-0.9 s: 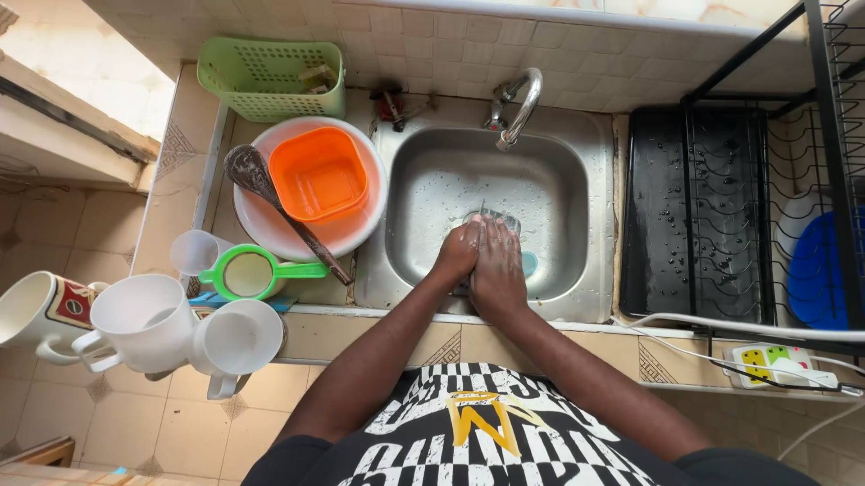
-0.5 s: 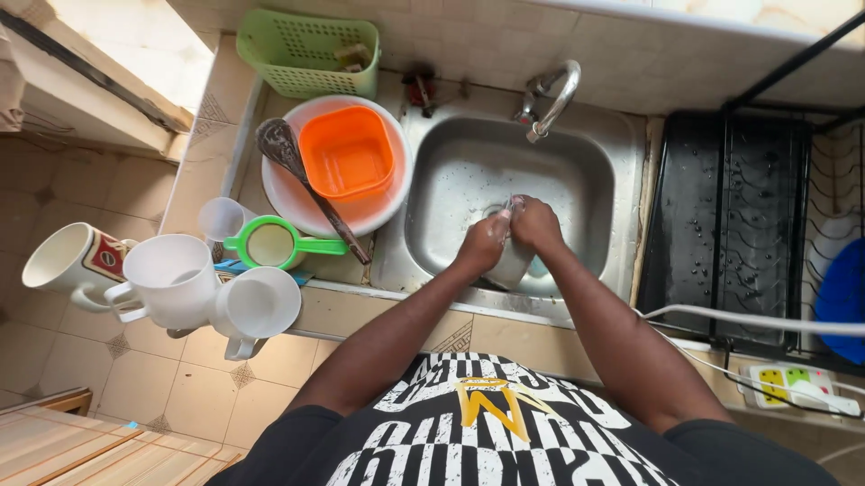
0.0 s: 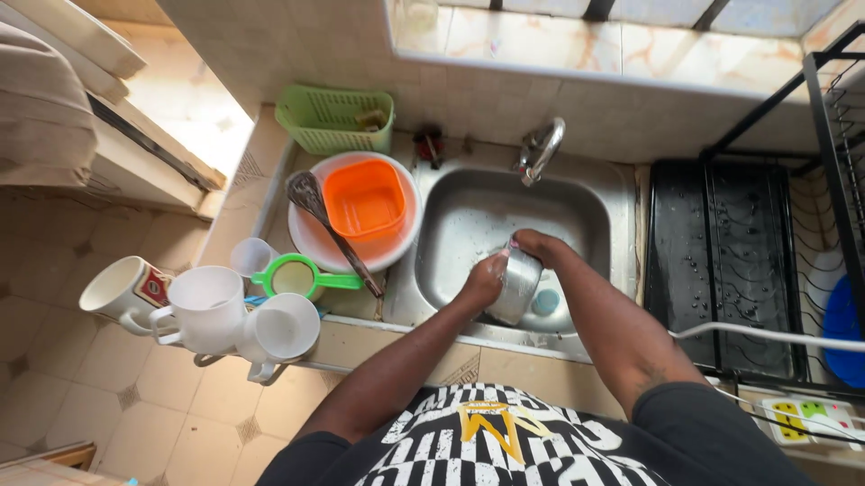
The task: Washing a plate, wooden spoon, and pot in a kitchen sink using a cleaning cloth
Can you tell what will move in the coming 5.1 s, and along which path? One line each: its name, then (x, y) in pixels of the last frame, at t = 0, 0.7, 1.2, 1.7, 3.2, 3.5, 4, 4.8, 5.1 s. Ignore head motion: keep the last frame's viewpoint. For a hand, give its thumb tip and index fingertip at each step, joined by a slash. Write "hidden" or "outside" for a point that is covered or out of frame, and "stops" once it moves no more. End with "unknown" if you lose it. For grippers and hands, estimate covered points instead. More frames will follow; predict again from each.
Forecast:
small metal pot: (515, 285) (515, 279) (510, 283) (514, 285) (521, 286) (525, 289) (525, 287) (506, 258) (495, 253)
pink cleaning cloth: (514, 243) hidden hidden hidden (523, 268) (531, 255) (533, 253) (515, 262) (502, 266)
left hand: (510, 251)/(517, 259) (502, 243)/(517, 247) (509, 245)/(525, 254) (505, 249)/(515, 260) (521, 254)/(518, 275) (521, 257)/(518, 277) (520, 255)/(519, 277) (488, 241)/(496, 259) (474, 234)/(484, 254)
right hand: (515, 244)/(512, 254) (494, 287)/(499, 258) (505, 269)/(506, 243) (507, 242)/(511, 250) (537, 251)/(530, 244) (536, 256)/(527, 266) (545, 247)/(528, 252) (509, 273)/(522, 242) (493, 280)/(512, 243)

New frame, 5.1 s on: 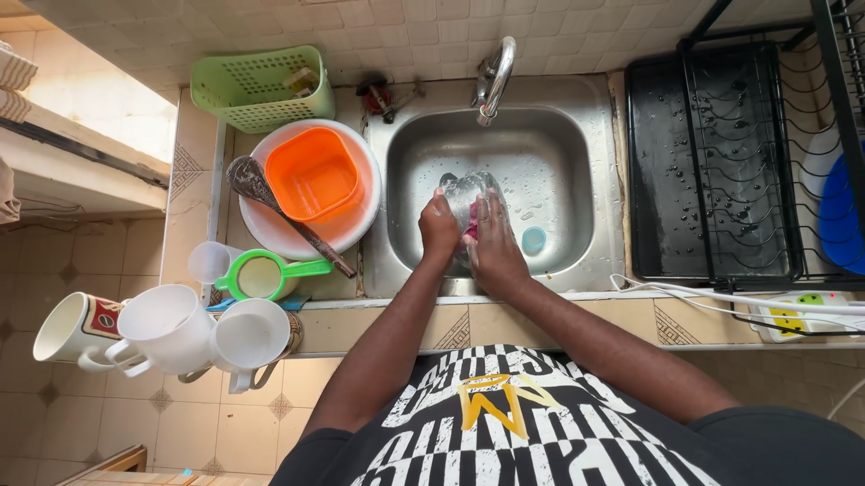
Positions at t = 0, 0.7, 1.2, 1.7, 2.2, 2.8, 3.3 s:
small metal pot: (465, 207) (482, 216) (480, 210) (476, 215) (473, 207) (488, 223) (503, 231)
pink cleaning cloth: (473, 220) (493, 179) (500, 222) (487, 187) (491, 222) (485, 174) hidden
left hand: (440, 190)/(455, 207) (455, 195)/(461, 216) (448, 194)/(457, 214) (441, 195)/(451, 214) (440, 190)/(449, 210) (460, 194)/(464, 210) (487, 206)/(488, 212)
right hand: (467, 236)/(479, 193) (490, 174)/(484, 180) (507, 209)/(513, 218) (492, 164)/(496, 166) (496, 210)/(505, 211) (487, 178)/(487, 169) (513, 191)/(513, 194)

